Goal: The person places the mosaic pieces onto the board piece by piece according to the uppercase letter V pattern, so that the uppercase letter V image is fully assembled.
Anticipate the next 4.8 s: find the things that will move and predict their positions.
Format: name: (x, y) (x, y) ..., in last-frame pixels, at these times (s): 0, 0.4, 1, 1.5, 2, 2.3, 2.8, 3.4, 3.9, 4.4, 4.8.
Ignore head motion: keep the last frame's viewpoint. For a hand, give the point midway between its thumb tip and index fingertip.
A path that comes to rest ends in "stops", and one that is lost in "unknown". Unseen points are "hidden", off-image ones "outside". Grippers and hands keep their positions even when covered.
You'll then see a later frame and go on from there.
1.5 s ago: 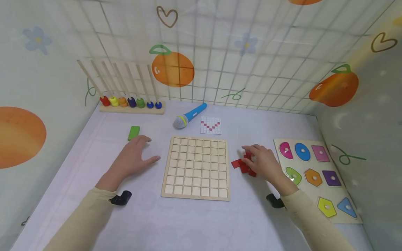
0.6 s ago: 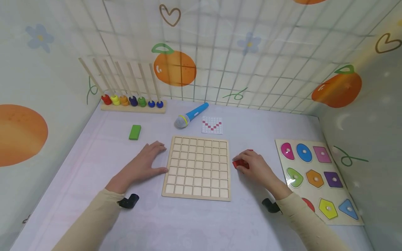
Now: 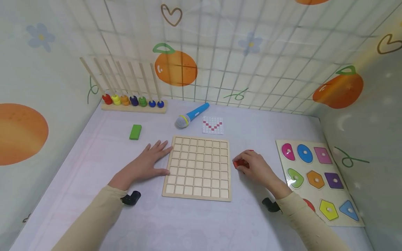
red square mosaic tile: (237, 164) (237, 164) (236, 163) (233, 162) (227, 162) (223, 163) (213, 167) (202, 176) (198, 181) stops
right hand: (234, 165) (234, 165) (234, 162) (231, 161) (226, 161) (221, 163) (212, 168) (200, 176) (196, 182) stops

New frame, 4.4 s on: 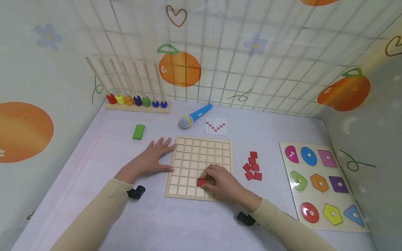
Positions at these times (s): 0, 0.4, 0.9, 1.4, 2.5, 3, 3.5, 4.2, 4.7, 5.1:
right hand: (199, 184) (199, 184) (198, 184) (200, 182) (227, 170) (243, 166) (244, 167) (239, 166) stops

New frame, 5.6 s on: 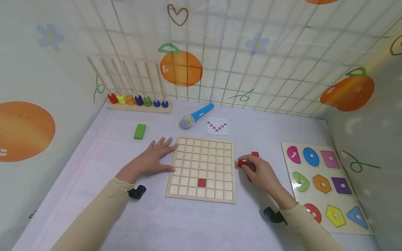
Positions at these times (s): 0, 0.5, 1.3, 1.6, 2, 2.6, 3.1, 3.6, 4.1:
red square mosaic tile: (241, 164) (235, 162) (220, 166) (214, 168) (206, 171) (197, 173) stops
right hand: (239, 164) (234, 162) (219, 166) (213, 169) (205, 171) (196, 173) (193, 174) stops

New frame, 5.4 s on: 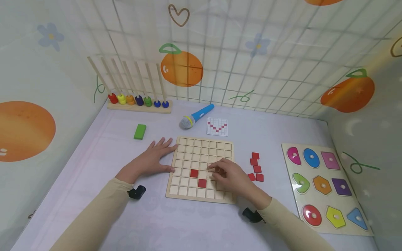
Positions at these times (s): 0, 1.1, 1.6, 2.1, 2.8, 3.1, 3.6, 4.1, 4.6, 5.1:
red square mosaic tile: (251, 177) (251, 177) (250, 177) (249, 175) (246, 171) (244, 169) (237, 168) (228, 168) (218, 167) (207, 166)
right hand: (209, 172) (246, 175) (248, 177) (246, 176) (246, 171) (243, 169) (236, 167) (226, 167) (217, 167) (206, 166)

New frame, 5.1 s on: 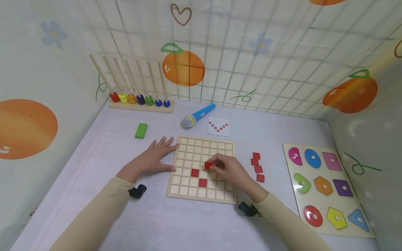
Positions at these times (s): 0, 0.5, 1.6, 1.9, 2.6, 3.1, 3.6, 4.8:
red square mosaic tile: (208, 166) (199, 165) (187, 164) stops
right hand: (207, 166) (197, 165) (187, 163) (187, 164) (186, 164) (186, 163) (189, 163) (214, 168)

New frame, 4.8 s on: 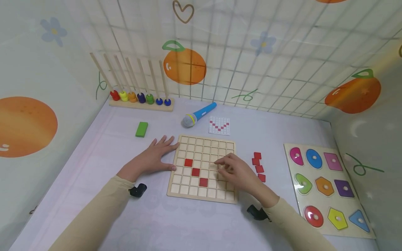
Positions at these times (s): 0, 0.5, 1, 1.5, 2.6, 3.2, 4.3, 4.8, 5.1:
red square mosaic tile: (262, 178) (262, 178) (262, 178) (261, 178) (251, 177) (249, 174) (234, 163) (225, 160) (220, 158)
right hand: (215, 168) (229, 169) (247, 172) (257, 178) (248, 178) (246, 175) (232, 163) (224, 160) (219, 159)

